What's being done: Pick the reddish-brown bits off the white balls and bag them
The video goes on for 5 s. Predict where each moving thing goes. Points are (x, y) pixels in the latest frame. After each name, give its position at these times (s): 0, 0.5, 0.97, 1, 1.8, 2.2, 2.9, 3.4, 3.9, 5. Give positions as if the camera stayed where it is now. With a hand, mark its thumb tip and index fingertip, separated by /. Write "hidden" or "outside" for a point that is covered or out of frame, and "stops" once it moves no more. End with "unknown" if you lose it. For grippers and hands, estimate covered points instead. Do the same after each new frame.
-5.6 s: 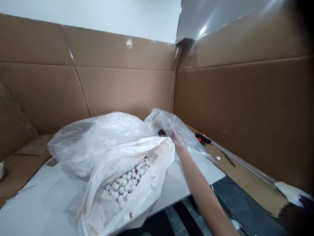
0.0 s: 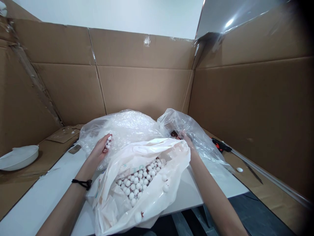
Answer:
handful of small white balls: (108, 142) (98, 137) (105, 133) (105, 133) (123, 124) (127, 118) (126, 120) (127, 120) (128, 120) (114, 120)
left hand: (112, 135)/(108, 139) (105, 137)/(106, 136) (145, 175)/(145, 173) (145, 175)/(145, 173) (128, 108)/(133, 105) (133, 111)/(137, 106) (133, 113)/(137, 106) (134, 115)/(138, 107) (135, 115)/(137, 107) (119, 106)/(127, 114)

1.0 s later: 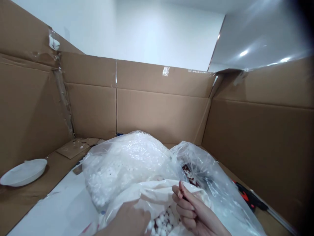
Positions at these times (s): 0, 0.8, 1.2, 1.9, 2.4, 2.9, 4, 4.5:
handful of small white balls: (117, 167) (141, 170) (144, 160) (143, 162) (144, 162) (145, 162) (132, 166) (145, 167)
left hand: (154, 231)/(154, 225) (150, 156)/(152, 143) (153, 156)/(156, 144) (153, 157)/(156, 145) (153, 159)/(157, 145) (154, 159)/(156, 145) (140, 151)/(146, 156) (155, 168)/(155, 167)
right hand: (182, 182)/(180, 196) (166, 159)/(164, 176) (164, 153)/(162, 170) (159, 156)/(159, 169) (158, 154)/(158, 165) (156, 154)/(160, 165) (165, 148)/(156, 159) (159, 150)/(165, 150)

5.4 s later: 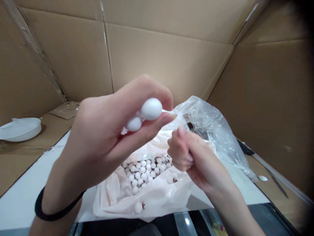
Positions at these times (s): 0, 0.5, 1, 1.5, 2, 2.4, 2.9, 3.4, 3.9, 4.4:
handful of small white balls: (144, 115) (156, 122) (163, 129) (153, 117) (154, 118) (152, 110) (141, 101) (139, 104) (140, 108) (139, 110)
left hand: (169, 114)/(164, 117) (175, 123)/(165, 121) (177, 133)/(177, 128) (154, 116)/(158, 114) (154, 114)/(158, 110) (161, 111)/(163, 102) (147, 99)/(149, 94) (150, 104)/(140, 112) (148, 108)/(133, 119) (134, 112)/(128, 122)
right hand: (176, 128)/(183, 157) (155, 202)/(140, 193) (188, 109)/(187, 112) (161, 102)/(171, 99) (157, 103)/(163, 94) (158, 95)/(170, 103) (157, 81)/(155, 106) (164, 81)/(171, 113) (148, 96)/(157, 115) (139, 100)/(147, 116)

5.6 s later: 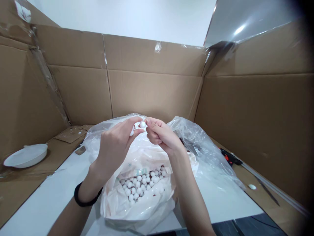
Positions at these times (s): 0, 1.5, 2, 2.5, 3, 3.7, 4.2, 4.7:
handful of small white balls: (136, 128) (138, 137) (137, 136) (135, 135) (127, 132) (97, 121) (97, 126) (101, 125)
left hand: (143, 129)/(140, 122) (146, 135)/(146, 127) (142, 133)/(141, 135) (142, 130)/(142, 130) (138, 131)/(137, 133) (94, 113)/(93, 113) (98, 115)/(96, 122) (101, 116)/(100, 122)
right hand: (146, 118)/(149, 128) (156, 123)/(153, 113) (154, 124)/(151, 114) (151, 122)/(153, 118) (163, 112)/(167, 127) (140, 188)/(136, 192) (151, 193)/(151, 202) (150, 222)/(140, 224)

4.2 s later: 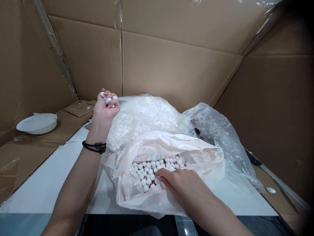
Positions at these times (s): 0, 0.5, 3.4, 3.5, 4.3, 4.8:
handful of small white balls: (108, 100) (112, 100) (122, 98) (123, 98) (160, 115) (165, 120)
white plastic bag of balls: (156, 172) (159, 175) (162, 185) (162, 185) (166, 180) (166, 180)
left hand: (109, 87)/(106, 94) (112, 88)/(111, 96) (125, 91)/(133, 91) (125, 91)/(132, 91) (179, 113)/(173, 120) (172, 120)/(169, 121)
right hand: (165, 179)/(165, 188) (165, 208)/(153, 207) (170, 207)/(153, 214) (171, 203)/(151, 198) (184, 105)/(189, 101) (172, 107)/(175, 98)

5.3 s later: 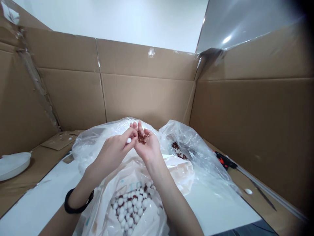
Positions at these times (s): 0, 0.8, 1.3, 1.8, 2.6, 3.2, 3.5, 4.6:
handful of small white balls: (129, 140) (129, 140) (113, 140) (117, 140) (109, 142) (104, 137) (104, 136) (100, 136)
handful of reddish-brown bits: (143, 138) (138, 141) (138, 138) (138, 133) hidden hidden hidden hidden
left hand: (137, 137)/(136, 142) (134, 136)/(134, 141) (123, 123)/(122, 131) (125, 124)/(125, 132) (112, 121)/(113, 135) (111, 122)/(109, 137) (111, 123)/(109, 138) (103, 122)/(101, 131)
right hand: (142, 130)/(140, 122) (135, 132)/(133, 126) (147, 116)/(144, 125) (126, 124)/(127, 129) (120, 132)/(119, 146) (119, 134)/(117, 131) (119, 131)/(115, 132) (113, 135)/(103, 128)

